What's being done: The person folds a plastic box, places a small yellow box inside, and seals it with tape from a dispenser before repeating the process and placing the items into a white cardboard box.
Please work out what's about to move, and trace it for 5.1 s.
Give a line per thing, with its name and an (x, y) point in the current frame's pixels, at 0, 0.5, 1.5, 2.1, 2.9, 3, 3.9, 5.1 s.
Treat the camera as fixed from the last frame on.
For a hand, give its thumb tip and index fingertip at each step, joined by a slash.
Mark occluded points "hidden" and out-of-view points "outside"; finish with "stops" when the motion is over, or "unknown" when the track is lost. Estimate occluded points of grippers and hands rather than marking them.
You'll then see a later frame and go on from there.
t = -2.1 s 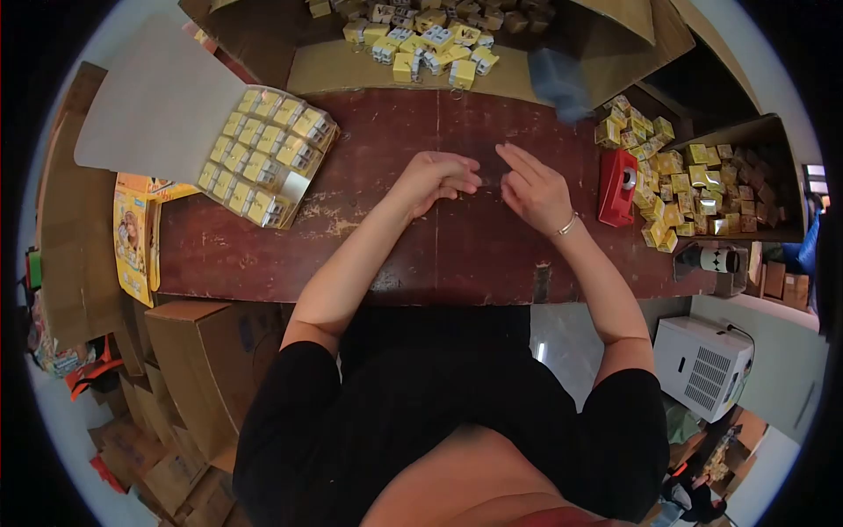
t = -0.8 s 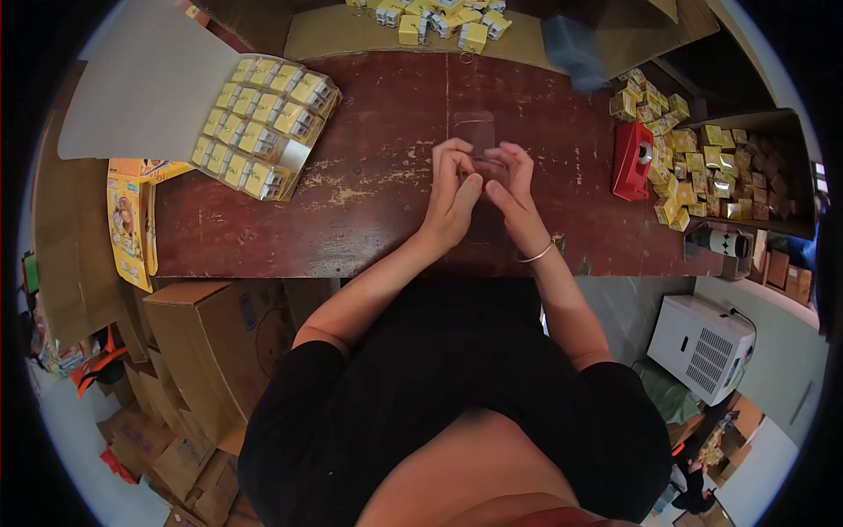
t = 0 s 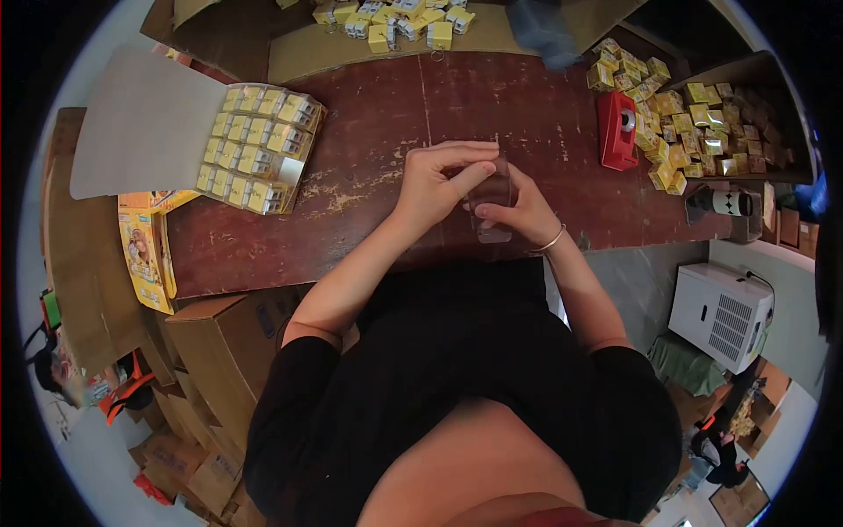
clear plastic box: (490, 198) (526, 204) (559, 193) (559, 195) (588, 117) (556, 114) (509, 124) (414, 150)
small yellow box: (676, 184) (676, 184) (676, 184) (676, 184) (676, 184) (676, 184) (646, 212) (443, 135)
left hand: (482, 166)/(492, 152) (522, 173)/(533, 159) (552, 155)/(563, 141) (550, 157)/(561, 148) (568, 131)/(548, 90) (576, 126)/(564, 99) (508, 125)/(525, 140) (415, 158)/(395, 145)
right hand: (478, 212)/(475, 170) (509, 211)/(503, 162) (549, 189)/(536, 157) (545, 196)/(530, 161) (610, 141)/(616, 117) (591, 147)/(610, 120) (655, 208)/(669, 206) (452, 144)/(454, 127)

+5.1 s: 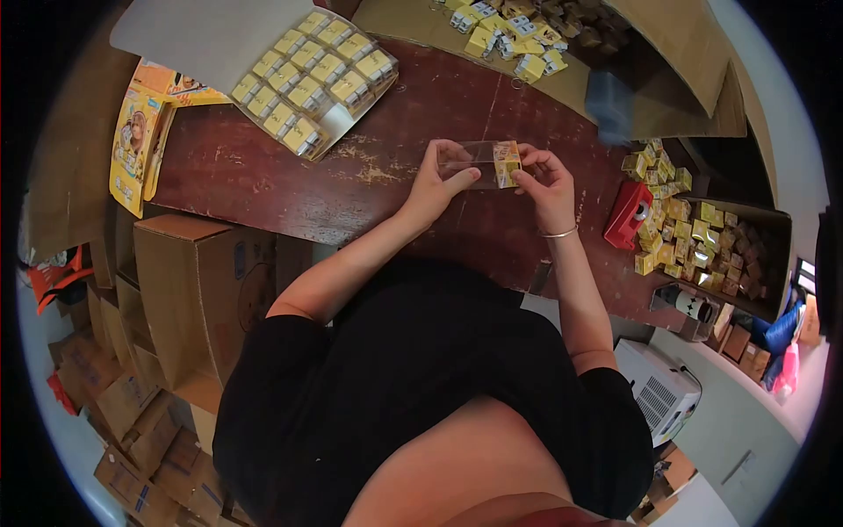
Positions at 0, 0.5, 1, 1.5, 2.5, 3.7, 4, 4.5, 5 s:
clear plastic box: (477, 165) (477, 167) (475, 174) (479, 174) (464, 169) (455, 146) (476, 173) (502, 183) (508, 192)
small yellow box: (507, 163) (503, 160) (501, 175) (506, 173) (436, 165) (434, 180) (459, 196) (486, 204) (514, 213)
yellow and white keychain toy: (529, 69) (529, 69) (529, 69) (529, 69) (529, 69) (535, 155) (526, 152) (499, 183) (509, 184)
left hand: (477, 173)/(461, 151) (474, 179)/(459, 156) (473, 190)/(455, 163) (473, 185)/(454, 163) (465, 176)/(447, 150) (456, 164)/(457, 154) (479, 196)/(481, 176) (503, 200)/(502, 165) (515, 190)/(520, 171)
right hand: (511, 175)/(520, 162) (515, 177)/(529, 170) (511, 187)/(520, 167) (517, 180)/(529, 162) (485, 185)/(466, 169) (537, 168)/(539, 135) (541, 166)/(535, 135) (507, 194)/(508, 203) (511, 200)/(520, 176)

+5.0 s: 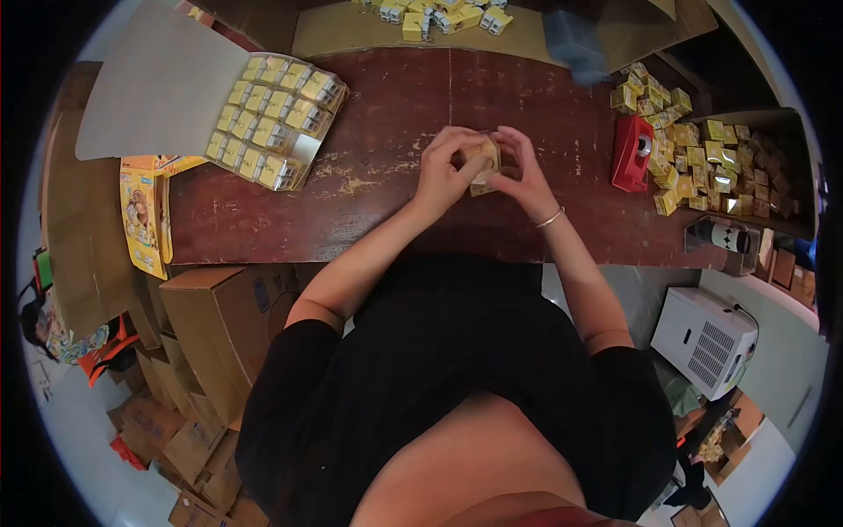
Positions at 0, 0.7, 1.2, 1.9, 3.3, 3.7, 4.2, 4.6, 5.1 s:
clear plastic box: (481, 165) (555, 183) (601, 185) (616, 177) (619, 190) (613, 169) (563, 153) (459, 143) (274, 145)
small yellow box: (481, 184) (553, 197) hidden hidden (622, 181) (618, 170) (571, 153) (456, 126) (265, 163)
yellow and white keychain toy: (481, 155) (587, 186) (634, 188) (644, 184) (637, 207) (629, 175) (568, 157) (444, 162) (239, 164)
left hand: (486, 160)/(486, 140) (562, 169)/(567, 157) (600, 207)/(609, 171) (609, 195)/(622, 169) (623, 200)/(626, 180) (610, 187)/(617, 162) (564, 174)/(571, 142) (446, 128)/(455, 130) (280, 184)/(259, 168)
right hand: (486, 171)/(491, 144) (530, 192)/(559, 152) (628, 206)/(636, 187) (641, 209)/(638, 206) (650, 184)/(651, 185) (636, 202)/(631, 198) (562, 163)/(561, 164) (476, 161)/(496, 118) (298, 136)/(258, 111)

